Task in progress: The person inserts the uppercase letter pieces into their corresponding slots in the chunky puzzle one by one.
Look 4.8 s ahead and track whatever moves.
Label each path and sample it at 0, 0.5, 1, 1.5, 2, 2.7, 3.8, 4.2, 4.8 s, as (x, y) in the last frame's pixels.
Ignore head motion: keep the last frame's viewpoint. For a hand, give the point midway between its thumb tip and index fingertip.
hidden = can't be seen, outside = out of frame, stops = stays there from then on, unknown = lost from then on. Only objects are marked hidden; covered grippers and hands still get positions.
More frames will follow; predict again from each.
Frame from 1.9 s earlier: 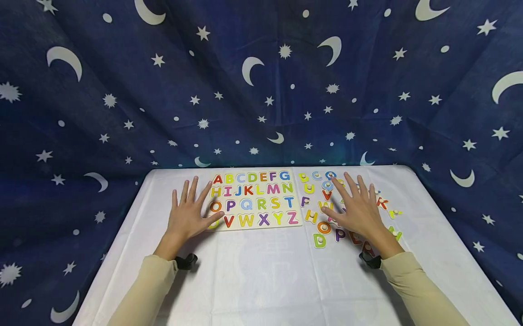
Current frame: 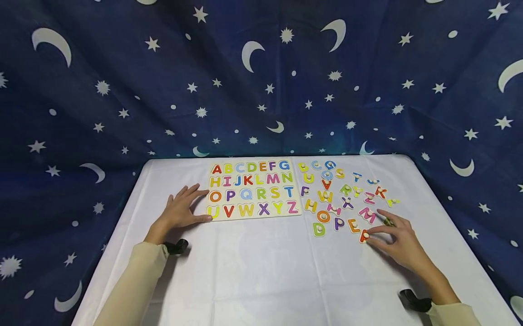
red letter A piece: (364, 236) (364, 236) (340, 202) (289, 177) (247, 168) (216, 170) stops
right hand: (371, 239) (371, 238) (345, 204) (292, 178) (249, 169) (221, 167) (217, 171) (216, 170) (256, 161)

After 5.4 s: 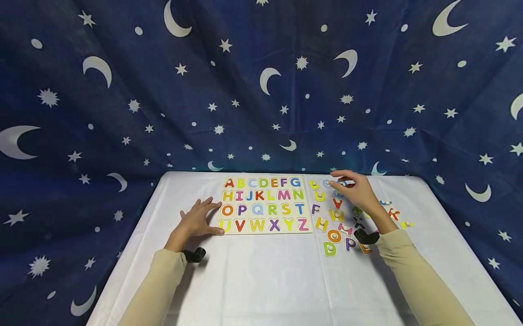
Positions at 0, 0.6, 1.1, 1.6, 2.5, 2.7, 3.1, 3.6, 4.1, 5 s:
yellow letter B piece: (315, 185) (315, 185) (314, 184) (314, 185) (294, 179) (280, 178) (254, 180) (240, 183) stops
right hand: (332, 178) (324, 177) (315, 182) (316, 185) (299, 178) (284, 178) (256, 180) (242, 184) (241, 184) (254, 177)

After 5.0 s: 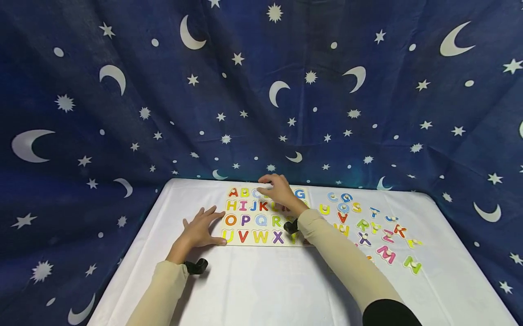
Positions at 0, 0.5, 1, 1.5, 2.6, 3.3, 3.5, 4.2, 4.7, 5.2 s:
light blue letter C piece: (333, 197) (333, 197) (333, 197) (333, 196) (332, 197) (300, 191) (285, 189) (257, 192) stops
right hand: (259, 186) (291, 189) (323, 190) (335, 196) (336, 196) (303, 191) (288, 189) (260, 192) stops

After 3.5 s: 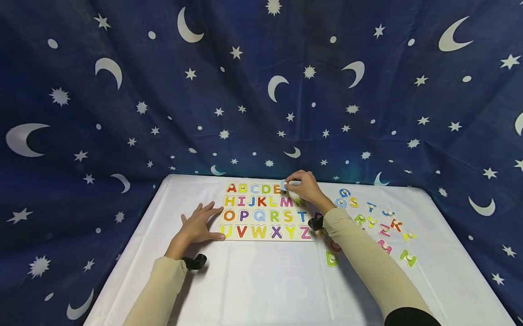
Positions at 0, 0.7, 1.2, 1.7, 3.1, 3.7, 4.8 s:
light blue letter C piece: (284, 185) (255, 188) stops
green letter D piece: (332, 258) (332, 258) (332, 258) (332, 258) (332, 258) (332, 258) (326, 240)
right hand: (287, 185) (258, 188) (256, 189) (256, 189) (317, 211) (336, 253) (330, 243)

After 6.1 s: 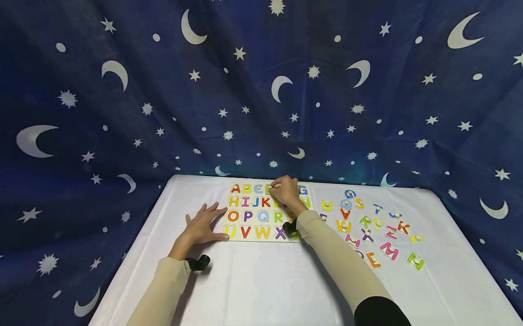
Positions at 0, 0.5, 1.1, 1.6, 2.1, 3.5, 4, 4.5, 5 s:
right hand: (271, 188) (271, 189) (272, 189) (275, 186) (294, 187) (367, 236) (375, 258) stops

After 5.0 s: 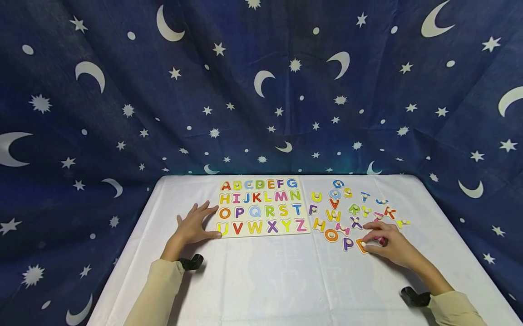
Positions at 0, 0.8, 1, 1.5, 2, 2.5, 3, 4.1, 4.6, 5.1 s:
orange letter E piece: (362, 244) (333, 209) (316, 199) (284, 184) (272, 184) stops
right hand: (365, 247) (336, 211) (320, 201) (286, 185) (276, 182) (272, 184) (272, 184) (312, 205) (315, 212) (316, 211)

